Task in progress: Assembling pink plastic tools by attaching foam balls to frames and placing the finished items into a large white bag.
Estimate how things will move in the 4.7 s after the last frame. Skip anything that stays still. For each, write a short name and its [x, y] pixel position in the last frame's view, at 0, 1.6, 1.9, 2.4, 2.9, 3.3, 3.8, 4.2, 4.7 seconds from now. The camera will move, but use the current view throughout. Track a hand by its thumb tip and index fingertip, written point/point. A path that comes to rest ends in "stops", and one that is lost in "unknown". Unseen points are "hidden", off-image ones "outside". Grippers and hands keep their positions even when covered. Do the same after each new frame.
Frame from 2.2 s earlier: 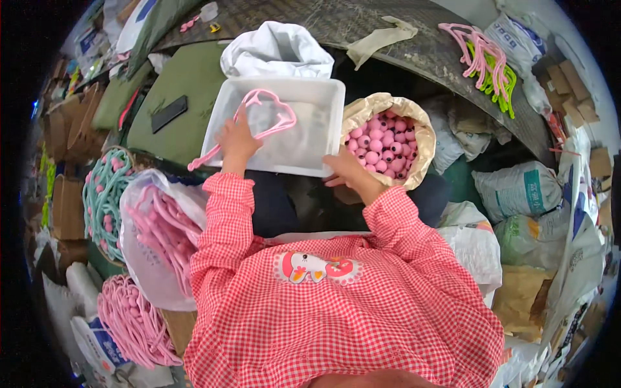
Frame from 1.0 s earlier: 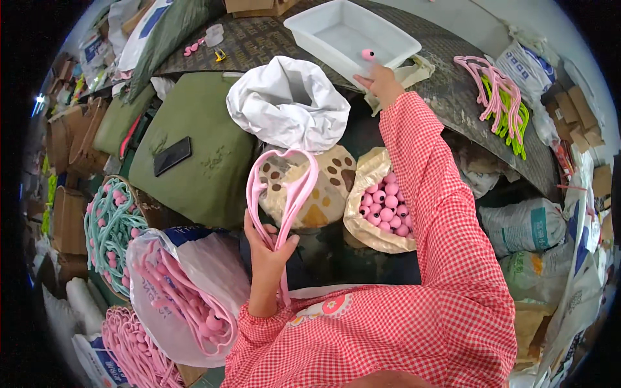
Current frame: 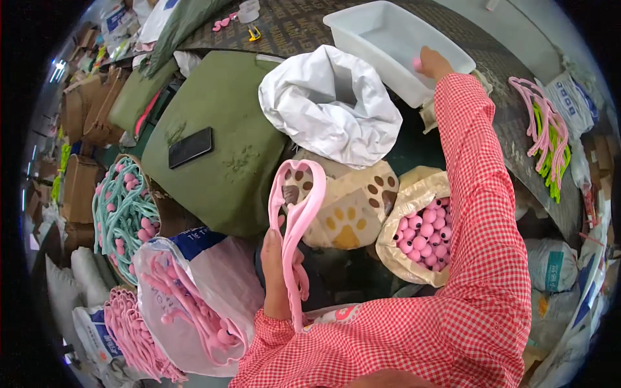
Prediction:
pink plastic frame: [295, 213] [383, 258] [390, 269] [378, 282] [386, 290] [399, 286] [425, 309] [400, 287] [391, 251]
pink foam ball: [418, 64] [408, 262] [440, 252] [444, 277] [398, 284] [387, 282] [406, 308] [383, 284] [366, 232]
left hand: [270, 231]/[284, 230] [382, 291]/[378, 290] [381, 301]/[383, 296] [336, 283]/[356, 275] [355, 300]/[369, 284] [362, 301]/[372, 292] [396, 330]/[394, 322] [360, 301]/[367, 289] [339, 251]/[348, 259]
right hand: [415, 64]/[419, 51] [402, 281]/[406, 268] [445, 260]/[433, 247] [445, 292]/[441, 265] [387, 295]/[403, 283] [390, 291]/[397, 278] [402, 323]/[402, 309] [412, 305]/[453, 291] [452, 229]/[449, 224]

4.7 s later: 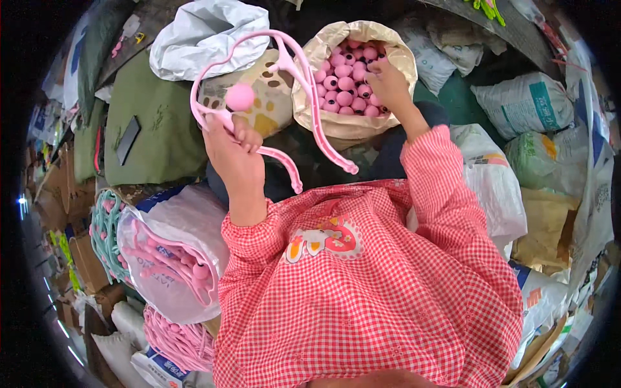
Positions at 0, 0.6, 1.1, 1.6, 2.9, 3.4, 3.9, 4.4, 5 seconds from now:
pink plastic frame: [264, 97] [261, 113] [261, 108] [265, 109] [275, 121] [284, 121] [291, 117] [282, 138] [255, 139]
pink foam ball: [240, 97] [252, 112] [265, 108] [271, 111] [268, 127] hidden hidden hidden hidden
pink foam ball: hidden [327, 81] [305, 114] [292, 128] [292, 134] [271, 132] [287, 118] [282, 131] [265, 125]
left hand: [207, 118]/[226, 123] [268, 127]/[244, 112] [289, 126]/[261, 111] [292, 139]/[256, 111] [307, 144]/[242, 132] [293, 139]/[265, 123] [296, 130]/[284, 107] [301, 142]/[290, 127] [274, 145]/[266, 134]
right hand: [368, 69]/[366, 68] [338, 78]/[322, 67] [308, 122]/[299, 101] [296, 145]/[297, 99] [304, 135]/[298, 118] [313, 101]/[307, 109] [318, 103]/[315, 114] [298, 116]/[305, 136] [262, 128]/[272, 133]

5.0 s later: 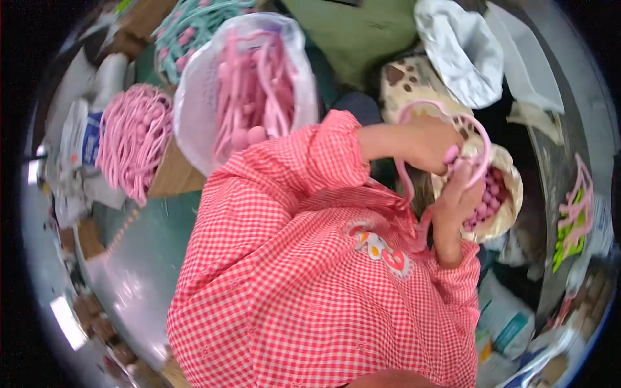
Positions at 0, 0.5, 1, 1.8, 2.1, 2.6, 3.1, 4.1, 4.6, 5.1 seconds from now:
pink plastic frame: [441, 150] [400, 113] [308, 68] [264, 77] [239, 98] [238, 86] [248, 95] [254, 72] [249, 90] [251, 95]
pink foam ball: hidden hidden hidden [240, 44] [219, 72] [223, 59] [228, 64] [243, 62] [251, 61] [255, 58]
pink foam ball: [451, 153] [421, 106] [275, 74] [261, 23] [231, 54] [236, 45] [241, 47] [235, 53] [232, 56] [236, 61]
large white bag with blue print: [247, 89] [247, 89] [247, 89] [247, 89] [247, 89] [247, 89] [253, 104] [231, 101] stops
left hand: [440, 167]/[441, 155] [421, 112]/[413, 100] [306, 81]/[271, 39] [208, 75]/[197, 72] [204, 78]/[191, 74] [205, 111]/[199, 94] [204, 125]/[201, 113] [270, 106]/[249, 65] [229, 101]/[218, 78] [227, 97]/[230, 85]
right hand: [466, 162]/[455, 166] [448, 136]/[432, 137] [393, 176]/[391, 159] [318, 135]/[309, 143] [272, 133]/[275, 140] [259, 108]/[252, 117] [271, 111]/[266, 118] [278, 176]/[292, 131] [287, 138]/[285, 125] [281, 127]/[286, 105]

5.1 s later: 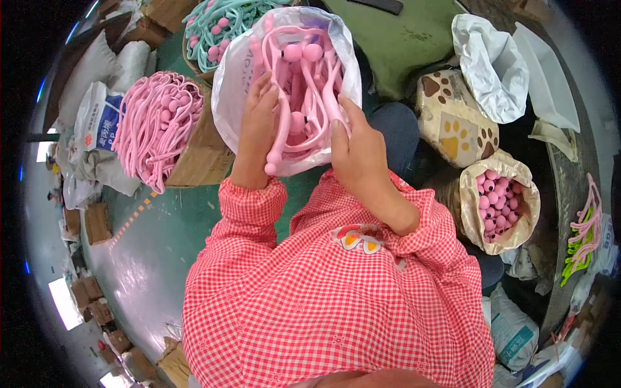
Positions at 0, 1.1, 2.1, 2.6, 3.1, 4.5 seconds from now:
pink plastic frame: [304, 89] [294, 102] [295, 90] [302, 88] [307, 91] [307, 98]
pink foam ball: [312, 52] [304, 57] [319, 50] [326, 50] [329, 53] [319, 55]
pink foam ball: [292, 52] [286, 57] [302, 44] [309, 43] [311, 46] [302, 51]
large white bag with blue print: [287, 89] [295, 106] [296, 96] [302, 95] [309, 93] [298, 109]
left hand: [276, 88]/[277, 77] [273, 175]/[278, 203] [313, 171]/[310, 146] [326, 177]/[327, 133] [334, 167]/[333, 128] [287, 194]/[278, 186]
right hand: [337, 125]/[342, 104] [318, 140]/[325, 107] [335, 175]/[330, 140] [341, 182]/[340, 173] [347, 178]/[352, 158] [343, 119]/[330, 107]

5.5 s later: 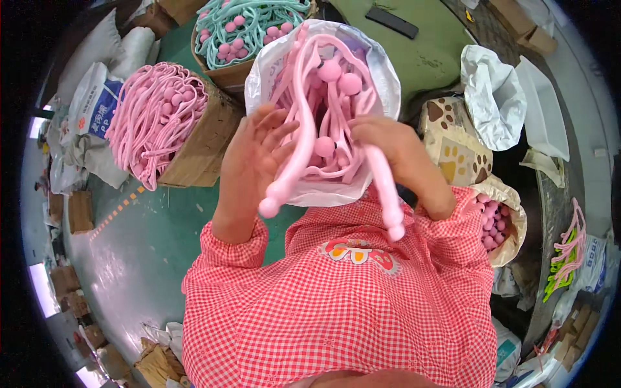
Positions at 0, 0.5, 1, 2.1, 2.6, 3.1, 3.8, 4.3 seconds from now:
pink plastic frame: [335, 112] [324, 111] [330, 95] [326, 112] [323, 105] [327, 99] [329, 103] [334, 106]
pink foam ball: [350, 83] [333, 68] [320, 57] [314, 67] [322, 57] [324, 56] [323, 61] [324, 62]
pink foam ball: [330, 71] [334, 59] [337, 50] hidden [343, 56] stops
large white bag with blue print: [322, 112] [322, 112] [327, 107] [315, 122] [323, 124] [328, 116] [328, 126] [326, 119]
left hand: [246, 120]/[275, 106] [340, 100]/[349, 84] [359, 85]/[347, 83] [294, 197]/[299, 185] [296, 209]/[296, 203] [303, 206]/[302, 201] [301, 210]/[299, 206] [299, 206]/[295, 203]
right hand: [365, 154]/[354, 135] [380, 129]/[391, 100] [388, 140]/[385, 128] [341, 130]/[346, 88] [336, 134]/[359, 96] [345, 131]/[371, 97] [348, 125]/[366, 93] [365, 125]/[344, 106]

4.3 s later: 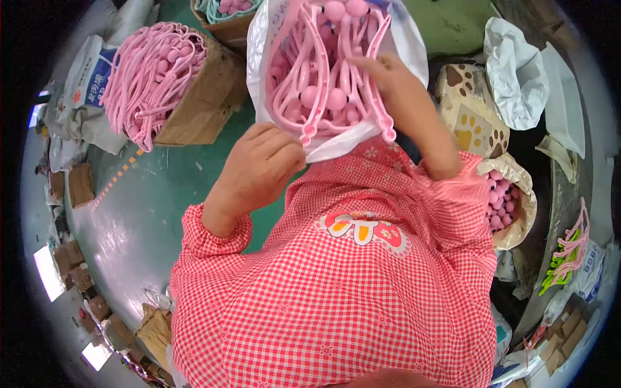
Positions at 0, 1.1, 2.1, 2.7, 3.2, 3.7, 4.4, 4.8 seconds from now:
pink plastic frame: [344, 58] [392, 38] [314, 52] [320, 56] [327, 61] stops
pink foam ball: [335, 11] hidden [342, 20] [353, 27] stops
pink foam ball: [357, 7] hidden [321, 17] [332, 19] stops
large white bag with blue print: [335, 68] [326, 67] [327, 56] [325, 60] [325, 63] [328, 53] [321, 75] [328, 62]
left hand: [299, 163]/[295, 159] [342, 58]/[362, 60] [294, 42]/[296, 43] [303, 20]/[291, 21] outside outside [235, 124]/[229, 146] [224, 98]/[231, 130]
right hand: [378, 79]/[356, 56] [410, 82]/[409, 71] [414, 88]/[412, 71] [408, 14]/[405, 28] outside outside [379, 136]/[378, 162] [394, 130]/[389, 163]

